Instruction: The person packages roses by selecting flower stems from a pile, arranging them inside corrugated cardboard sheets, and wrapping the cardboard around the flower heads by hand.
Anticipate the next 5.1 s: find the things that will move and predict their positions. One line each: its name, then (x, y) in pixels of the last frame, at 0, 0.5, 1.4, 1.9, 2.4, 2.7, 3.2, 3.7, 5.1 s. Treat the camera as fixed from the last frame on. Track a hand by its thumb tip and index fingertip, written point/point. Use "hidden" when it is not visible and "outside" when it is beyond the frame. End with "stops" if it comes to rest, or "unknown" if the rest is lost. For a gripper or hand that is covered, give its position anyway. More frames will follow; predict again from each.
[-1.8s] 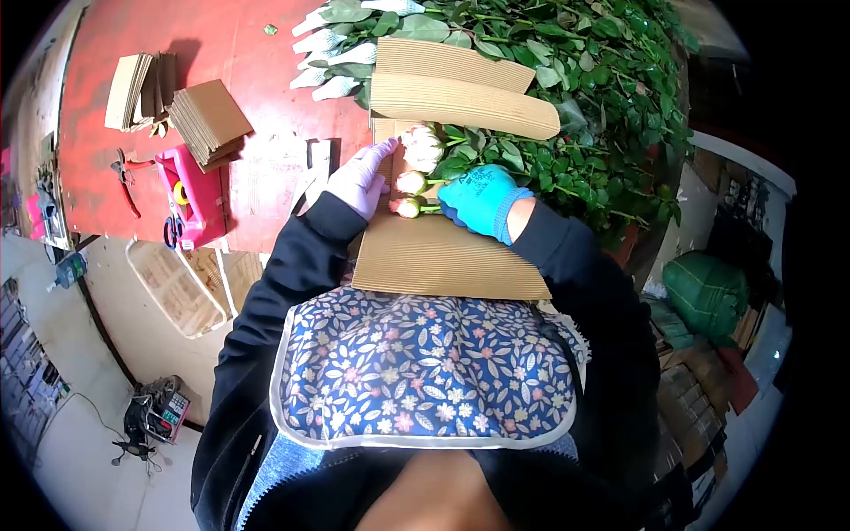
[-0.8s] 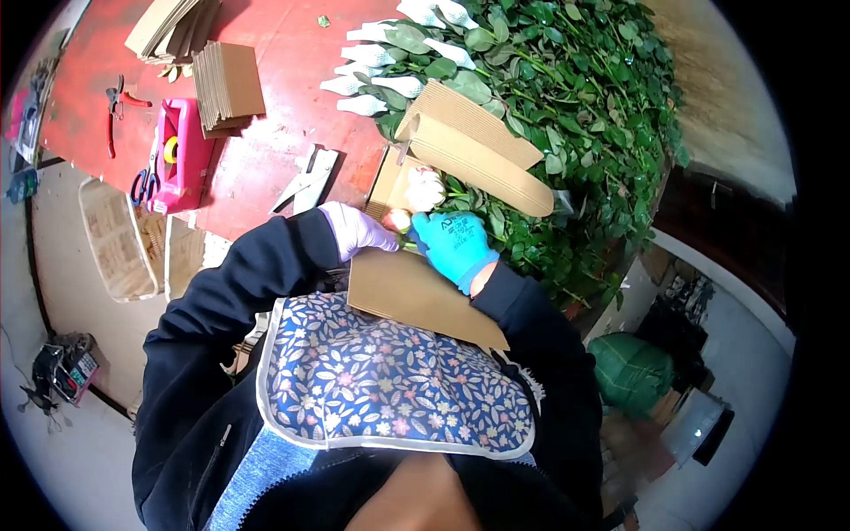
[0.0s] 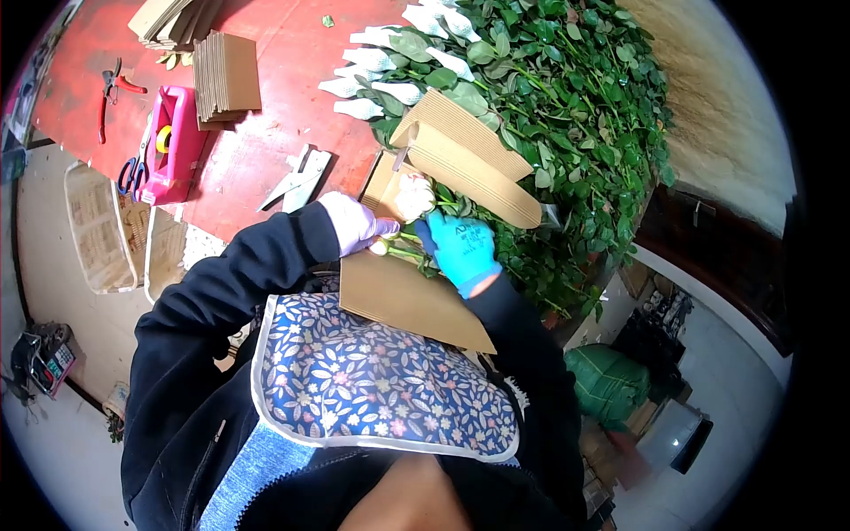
bunch of pale pink roses: (505, 247) (504, 247) (512, 247) (517, 249) (523, 260) (517, 253) (504, 249) (510, 261) (484, 247)
left hand: (372, 239)/(391, 225) (377, 241)/(404, 212) (393, 229)/(411, 201) (380, 238)/(405, 209) (380, 227)/(415, 209) (383, 239)/(405, 227) (374, 223)/(395, 219) (388, 231)/(408, 209) (337, 168)/(359, 159)
right hand: (422, 227)/(435, 225) (418, 226)/(424, 225) (424, 213)/(433, 208) (427, 213)/(431, 203) (436, 206)/(444, 179) (432, 211)/(441, 209) (426, 206)/(433, 197) (435, 207)/(443, 193) (573, 164)/(574, 146)

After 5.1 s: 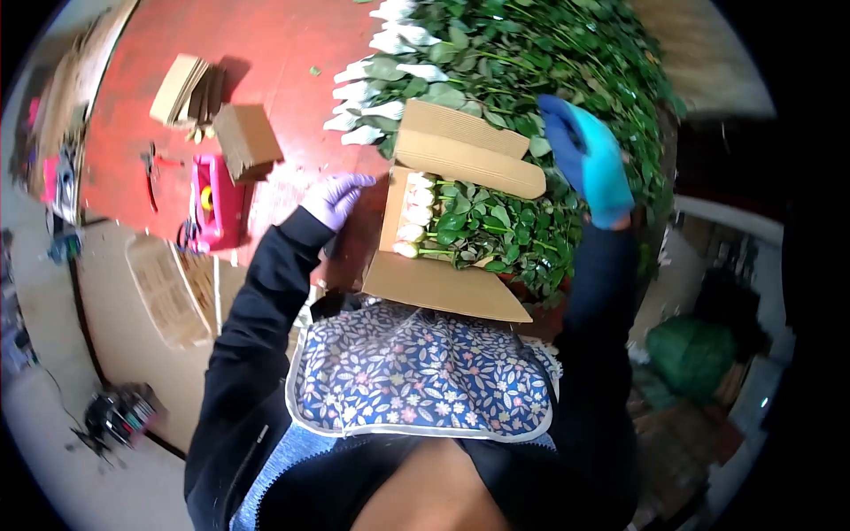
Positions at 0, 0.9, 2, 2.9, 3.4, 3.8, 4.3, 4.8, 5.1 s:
bunch of pale pink roses: (491, 228) (517, 227) (531, 227) (530, 234) (534, 231) (540, 234) (538, 230) (552, 240) (532, 244)
left hand: (353, 193)/(369, 181) (392, 223)/(400, 208) (382, 207)/(387, 196) (409, 228)/(420, 216) (410, 232)/(420, 217) (417, 231)/(430, 212) (418, 235)/(430, 213) (420, 232)/(435, 202) (421, 224)/(434, 198)
right hand: (550, 122)/(547, 104) (441, 233)/(445, 209) (449, 225)/(452, 215) (446, 223)/(450, 224) (451, 219)/(451, 207) (456, 220)/(455, 212) (458, 218)/(450, 186) (460, 230)/(452, 203) (523, 140)/(526, 135)

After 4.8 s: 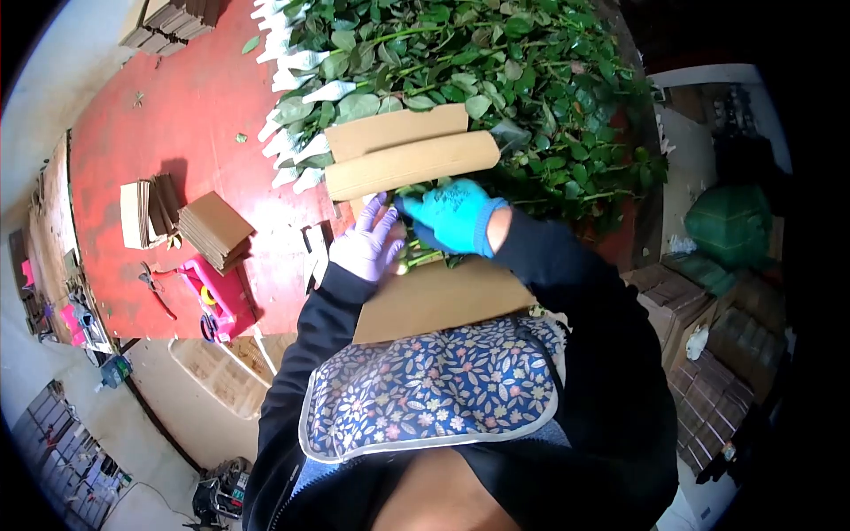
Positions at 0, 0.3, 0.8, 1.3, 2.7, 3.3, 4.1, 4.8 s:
medium corrugated cardboard divider: (396, 130) (391, 130) (410, 127) (409, 212) (409, 222) (449, 205) stops
small cardboard square: (219, 223) (219, 223) (219, 223) (219, 223) (208, 211) (397, 233) (378, 222) (386, 231)
left hand: (395, 243)/(393, 209) (392, 235)/(392, 206) (390, 229)/(388, 204) (371, 203)/(368, 187) (214, 233)/(199, 220) (393, 247)/(381, 231) (377, 234)/(329, 202) (363, 245)/(336, 217)
right hand: (424, 226)/(407, 204) (432, 114)/(437, 106) (558, 114)/(552, 102) (392, 223)/(380, 201) (412, 251)/(393, 220) (412, 263)/(386, 233) (411, 257)/(371, 226) (416, 253)/(377, 223)

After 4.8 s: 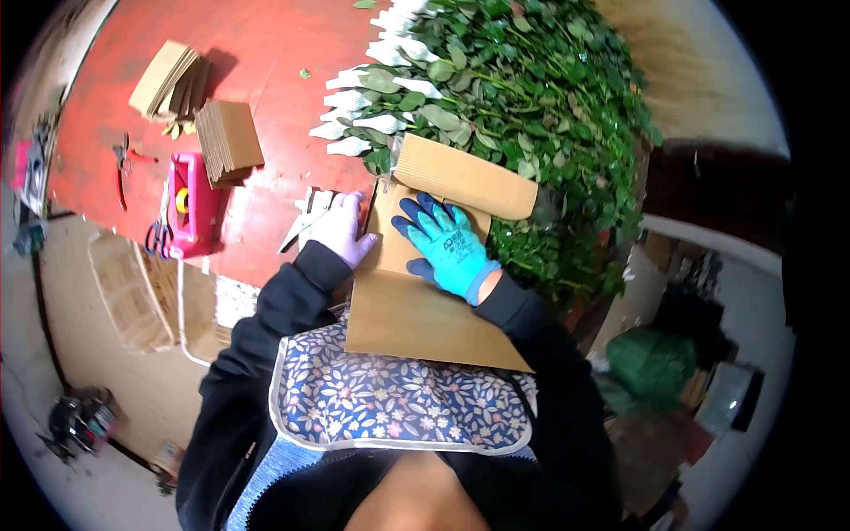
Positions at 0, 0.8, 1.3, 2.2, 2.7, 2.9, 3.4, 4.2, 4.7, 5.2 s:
large corrugated cardboard wrapper: (428, 321) (428, 321) (428, 321) (394, 302) (417, 302) stops
small cardboard square: (401, 232) (415, 237) (417, 233) stops
bunch of roses with white bud nets: hidden hidden hidden hidden hidden (525, 38) (535, 28) (543, 65) (516, 56) hidden
left hand: (371, 234)/(362, 196) (378, 254)/(378, 234) (391, 243)/(396, 207) (386, 246)/(405, 199) (391, 259)/(406, 211) (391, 261)/(407, 214) (392, 263)/(405, 215) (393, 264)/(401, 222) stops
right hand: (415, 265)/(398, 221) (413, 264)/(400, 225) (413, 263)/(401, 225) (423, 295)/(424, 283) (538, 72)/(541, 58) (523, 44)/(525, 40) (535, 30)/(536, 26) (548, 92)/(547, 79) (503, 78)/(485, 49) (738, 115)/(748, 107)

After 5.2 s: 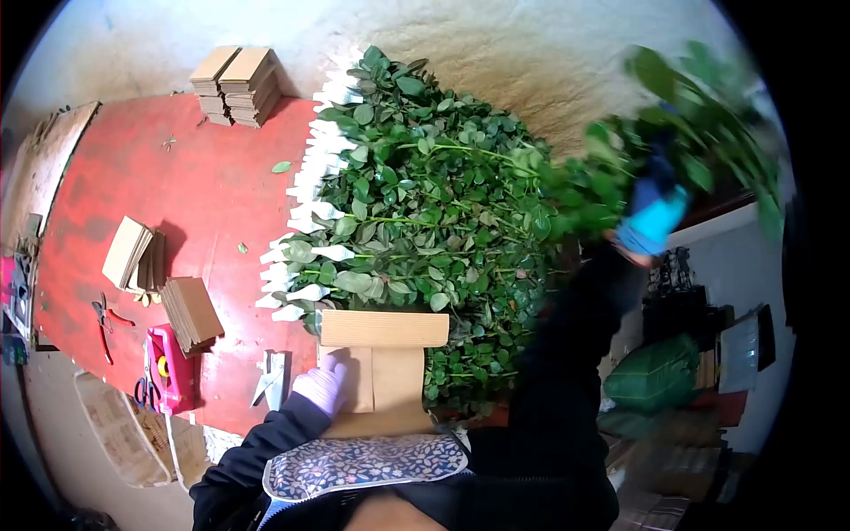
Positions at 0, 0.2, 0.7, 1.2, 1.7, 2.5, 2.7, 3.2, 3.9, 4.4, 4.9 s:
bunch of roses with white bud nets: (657, 146) (587, 130) (403, 169) (580, 164) (438, 389) (417, 393) (413, 392) (413, 391) (410, 392) (411, 391) (417, 398)
single rose with white bud net: hidden hidden hidden (575, 161) (438, 379) (423, 382) (419, 382) (419, 374) (415, 375) (417, 376) (446, 354)
left hand: (342, 400)/(340, 370) (343, 400)/(341, 369) (342, 399)/(339, 369) (340, 398)/(337, 370) (332, 368)/(335, 361) (318, 391)/(344, 374) (332, 410)/(352, 378) (340, 397)/(349, 376) (329, 405)/(327, 376) (342, 411)/(342, 371) (348, 404)/(343, 368)
right hand: (605, 162)/(617, 142) (597, 141)/(596, 118) (395, 181)/(398, 165) (598, 189)/(599, 139) (454, 410)/(445, 406) (430, 401)/(425, 404) (427, 401)/(422, 402) (416, 395)/(433, 397) (416, 390)/(448, 385) (417, 392)/(424, 395) (452, 364)/(456, 348)

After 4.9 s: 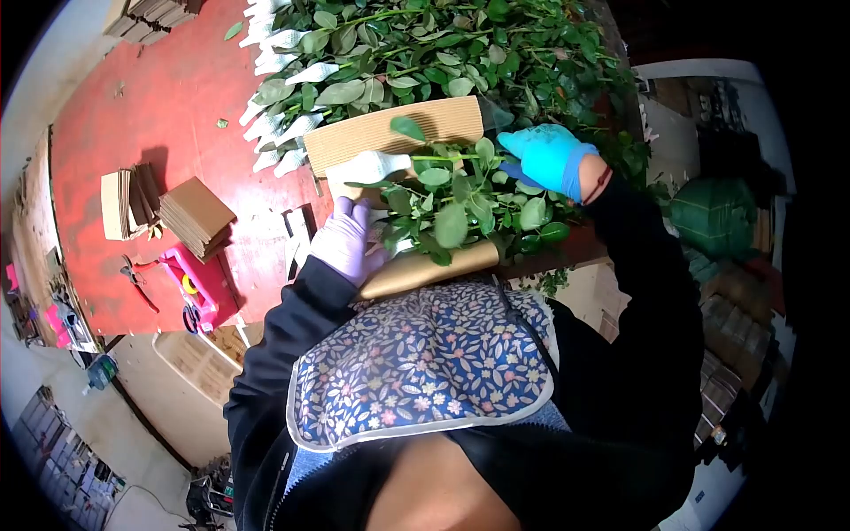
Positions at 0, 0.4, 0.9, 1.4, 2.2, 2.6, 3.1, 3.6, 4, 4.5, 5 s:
single rose with white bud net: (494, 157) (643, 92) (494, 175) (684, 133) (466, 163) (464, 176) (476, 183) (476, 183) (476, 183) (476, 183) hidden
single rose with white bud net: hidden hidden hidden hidden hidden hidden hidden outside outside (581, 28) (491, 156)
left hand: (384, 248)/(366, 204) (378, 246)/(369, 216) (379, 243)/(368, 213) (376, 243)/(362, 215) (374, 242)/(369, 208) (378, 254)/(373, 215) (382, 262)/(376, 223) (389, 263)/(378, 223) (384, 267)/(371, 230) (382, 262)/(369, 225) (373, 253)/(370, 223)
right hand: (504, 169)/(506, 148) (619, 88)/(605, 71) (491, 182)/(506, 166) (683, 137)/(683, 132) (478, 175)/(462, 159) (478, 189)/(472, 177) (471, 218)/(466, 194) outside outside (626, 48)/(609, 29) (503, 146)/(492, 142)

